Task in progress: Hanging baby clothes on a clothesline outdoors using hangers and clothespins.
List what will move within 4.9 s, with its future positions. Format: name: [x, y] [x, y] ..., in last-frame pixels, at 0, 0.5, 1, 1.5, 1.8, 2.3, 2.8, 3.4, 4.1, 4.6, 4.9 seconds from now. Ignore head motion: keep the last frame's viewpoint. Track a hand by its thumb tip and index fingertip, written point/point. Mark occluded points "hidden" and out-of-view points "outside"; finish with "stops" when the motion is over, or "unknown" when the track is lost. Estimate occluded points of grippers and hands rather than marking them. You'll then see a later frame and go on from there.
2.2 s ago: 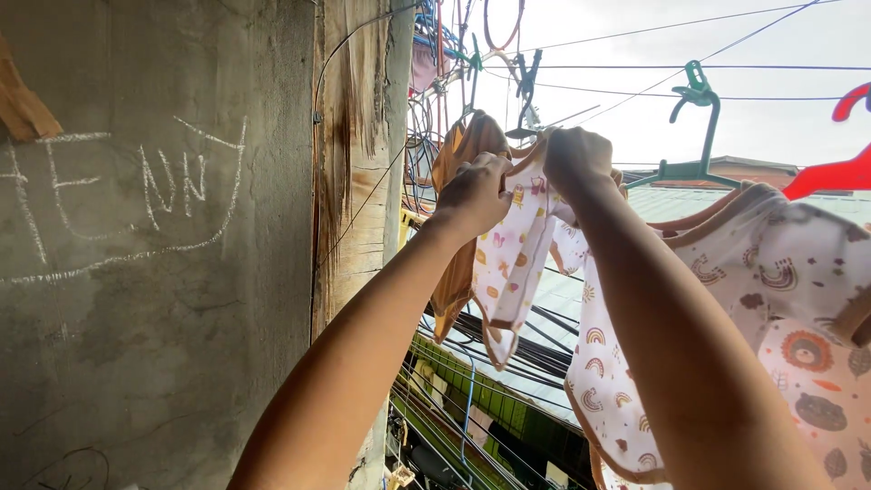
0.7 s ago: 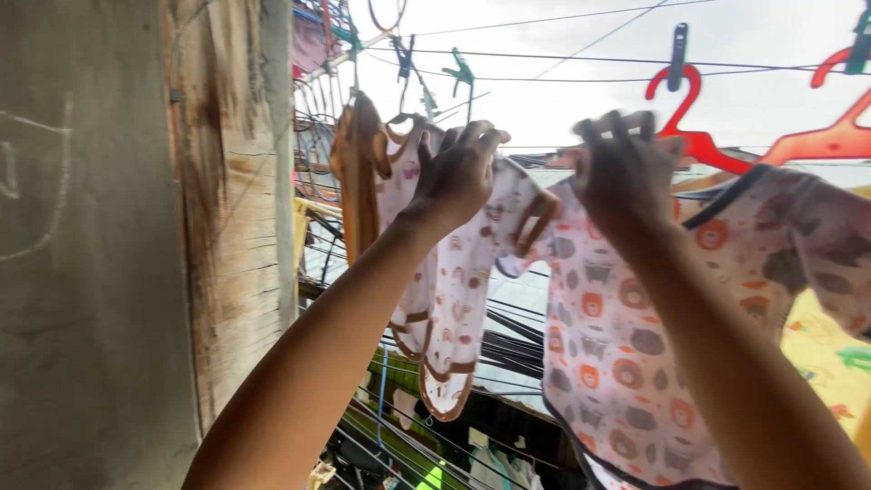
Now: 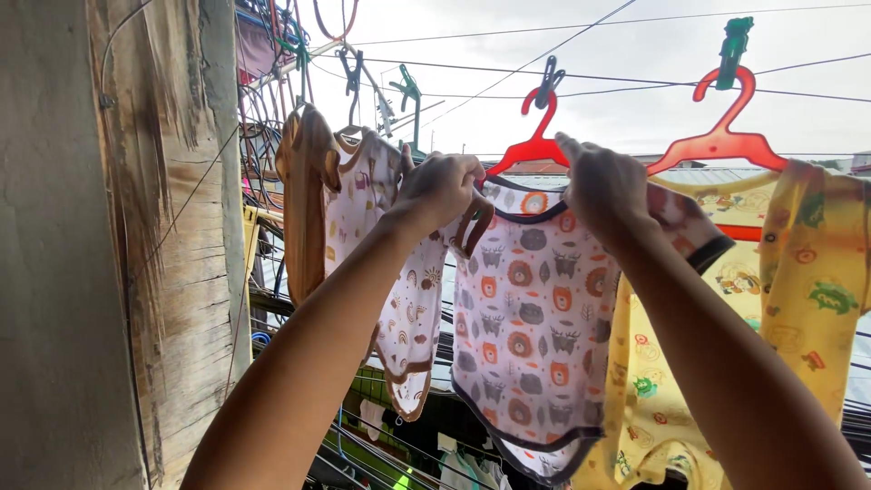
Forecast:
animal-print onesie on red hanger: [533, 320] [491, 313] [468, 326] [471, 314] [481, 323] [472, 327] [486, 314] [488, 335] hidden hidden hidden
yellow baby sleeper on red hanger: [728, 327] [728, 327] [685, 356] [670, 334] [630, 341] [576, 343] [590, 347] [584, 356] outside hidden hidden
left hand: [470, 172]/[481, 175] [477, 191]/[486, 189] [525, 176]/[539, 160] [526, 193]/[538, 180] [530, 193]/[536, 183] [531, 198]/[539, 188] [540, 196]/[543, 182] [563, 209]/[559, 181] unknown
right hand: [584, 173]/[562, 132] [522, 169]/[504, 135] [695, 155]/[717, 109] [716, 157]/[728, 94] [638, 164]/[635, 108] [587, 177]/[590, 120] [608, 178]/[593, 129] [610, 196]/[599, 151] unknown

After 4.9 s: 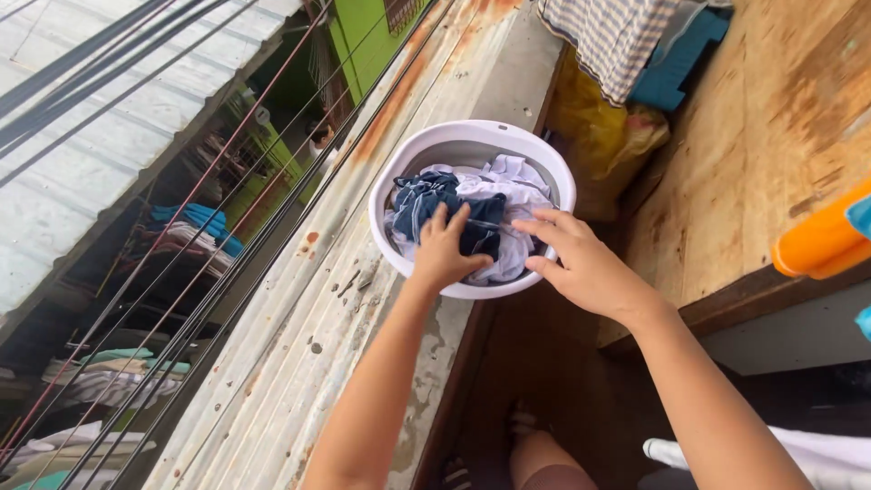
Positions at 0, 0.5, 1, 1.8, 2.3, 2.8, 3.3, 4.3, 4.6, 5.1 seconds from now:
navy striped baby shirt: [442, 211] [399, 231] [363, 263] [560, 225] [560, 225] [560, 225] [560, 225] [473, 245] [501, 240] [502, 242]
white baby garment: [514, 197] [503, 225] [557, 182] [579, 222] [574, 252] [583, 248] [563, 231] hidden hidden hidden
pale pink baby garment: hidden [487, 213] [420, 270] [489, 247] stops
white mesh garment with yellow trim: hidden hidden [470, 225] [439, 248] [498, 223] [500, 218] [436, 229] [435, 209] [434, 201] [434, 201]
left hand: [487, 256]/[466, 199] [390, 246]/[379, 221] [326, 293]/[326, 280] [431, 260]/[418, 259] [535, 255]/[510, 230] [547, 249]/[522, 228] [440, 260]/[429, 236] [435, 213]/[443, 208] [481, 222]/[461, 217] [480, 225]/[483, 223]
right hand: [530, 261]/[516, 225] [519, 270]/[497, 245] [586, 171]/[589, 145] [607, 230]/[621, 208] [559, 274]/[556, 230] [574, 261]/[562, 233] [589, 226]/[588, 199] [520, 227]/[502, 218] [532, 179]/[521, 190] [574, 199]/[565, 187]

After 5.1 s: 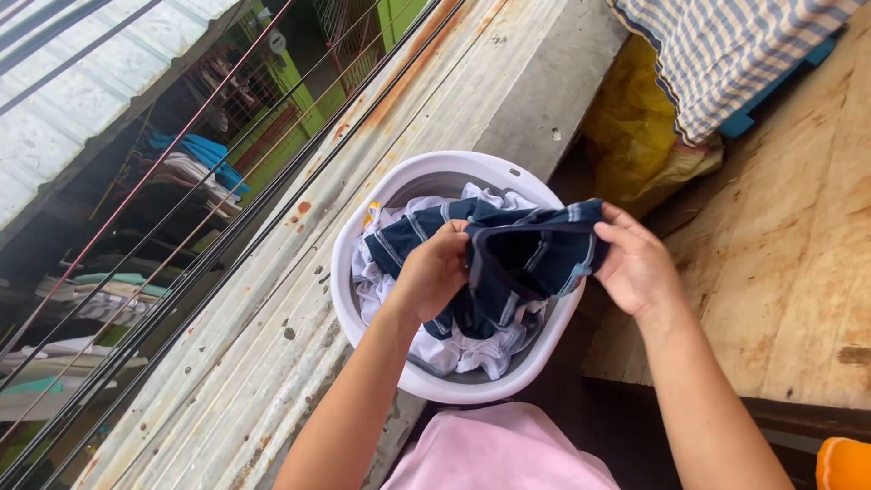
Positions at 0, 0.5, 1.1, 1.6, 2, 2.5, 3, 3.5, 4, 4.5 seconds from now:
navy striped baby shirt: [497, 259] [535, 245] [525, 228] [553, 244] [509, 253] [434, 191] [461, 212] [496, 215] [471, 254] [460, 273]
left hand: [470, 236]/[476, 234] [455, 244]/[475, 248] [453, 270]/[455, 258] [519, 247]/[527, 239] [446, 130]/[458, 111] [307, 104]/[321, 108] [376, 110]/[354, 73] [394, 191]/[374, 134] [436, 265]/[438, 216] [494, 209]/[506, 158]
right hand: [601, 223]/[594, 203] [659, 188]/[591, 157] [603, 242]/[563, 232] [587, 219]/[595, 219] [557, 321]/[566, 294] [524, 206]/[539, 180] [706, 121]/[741, 128] [620, 208]/[640, 191] [512, 262]/[498, 224] [549, 246]/[532, 194]

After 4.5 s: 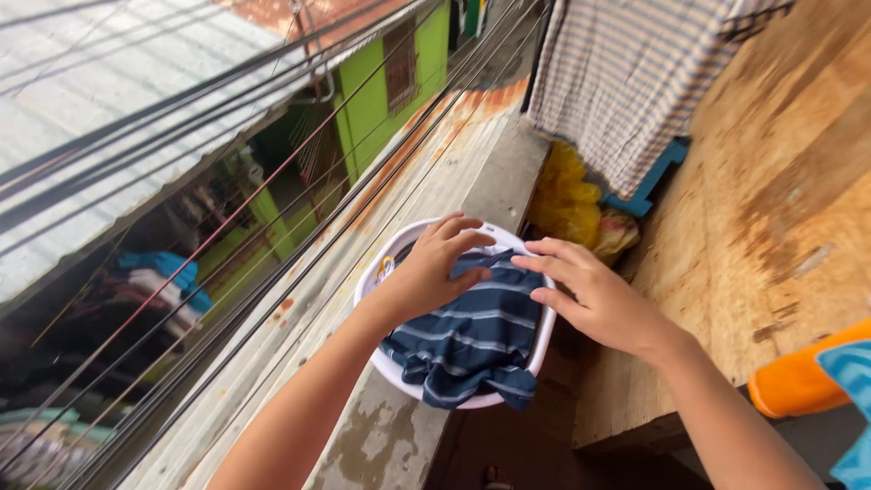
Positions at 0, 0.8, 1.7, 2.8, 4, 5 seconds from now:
navy striped baby shirt: [470, 327] [470, 327] [470, 327] [470, 327] [470, 327] [546, 289]
red plastic hanger: hidden hidden outside outside [532, 226] [525, 241]
left hand: [487, 279]/[491, 244] outside outside outside [409, 237]/[405, 237] [470, 216]/[458, 224]
right hand: [532, 297]/[514, 265] outside unknown

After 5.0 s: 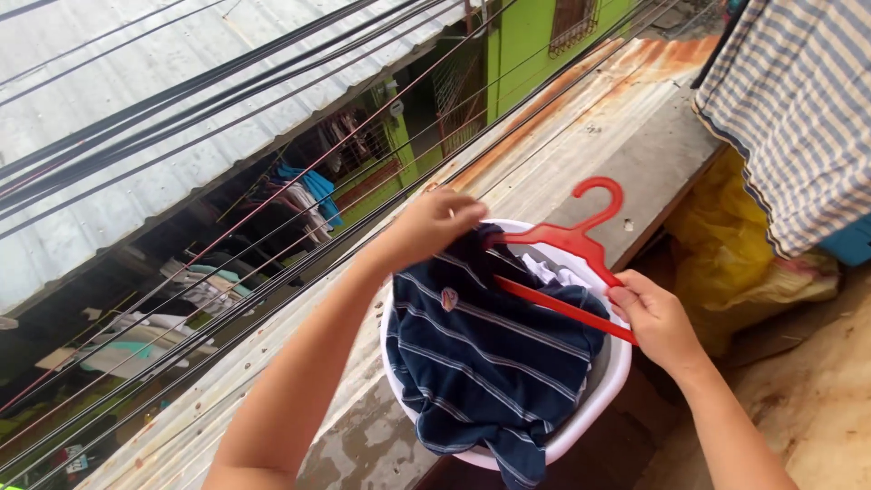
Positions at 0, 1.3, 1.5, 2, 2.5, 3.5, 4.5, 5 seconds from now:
navy striped baby shirt: [490, 354] [519, 324] [526, 318] [517, 334] [522, 328] [501, 314] [459, 282] [407, 245]
red plastic hanger: [565, 252] [607, 247] [619, 250] [620, 258] [615, 251] [535, 180] [385, 176] [299, 169]
left hand: [478, 213]/[472, 217] [451, 214]/[454, 216] [479, 207]/[459, 193] [489, 228]/[505, 233] [414, 188]/[400, 187] [475, 201]/[471, 202] [340, 212]/[337, 207] [247, 220]/[245, 214]
right hand: [614, 289]/[605, 292] [633, 298]/[623, 306] [639, 301]/[628, 309] [641, 299]/[632, 306] [642, 294]/[632, 301] [567, 284]/[572, 286] [538, 199]/[527, 202] [513, 116]/[501, 111]

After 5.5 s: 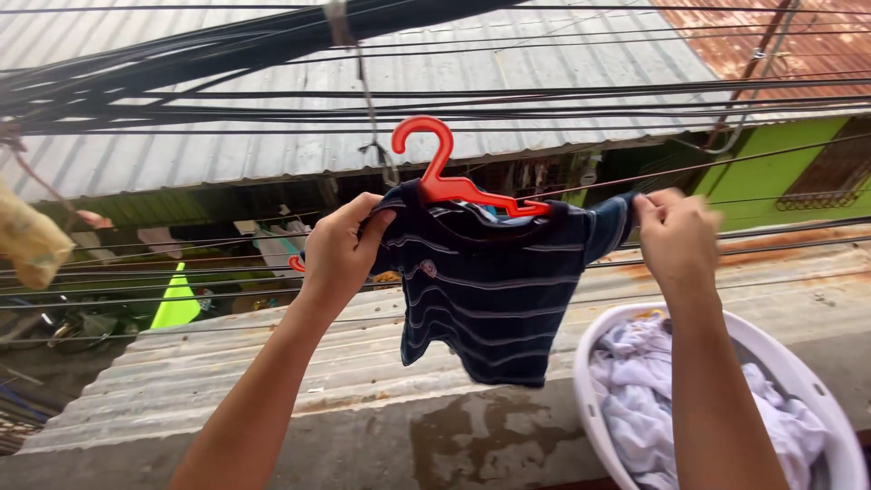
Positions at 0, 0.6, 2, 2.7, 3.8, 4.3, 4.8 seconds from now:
navy striped baby shirt: [487, 289] [415, 268] [374, 246] [336, 238] [295, 253] [332, 202] [293, 124]
red plastic hanger: [442, 188] [416, 196] [350, 135] [295, 126] [337, 174] [337, 75] outside
left hand: [394, 211]/[394, 207] [372, 211]/[368, 203] [272, 197]/[266, 190] [223, 201]/[234, 197] [244, 198]/[243, 190] [247, 112]/[236, 95] outside
right hand: [637, 195]/[637, 199] [460, 224]/[467, 212] [483, 207]/[492, 202] [436, 225]/[434, 197] [422, 159]/[417, 152] [402, 111]/[416, 98] outside

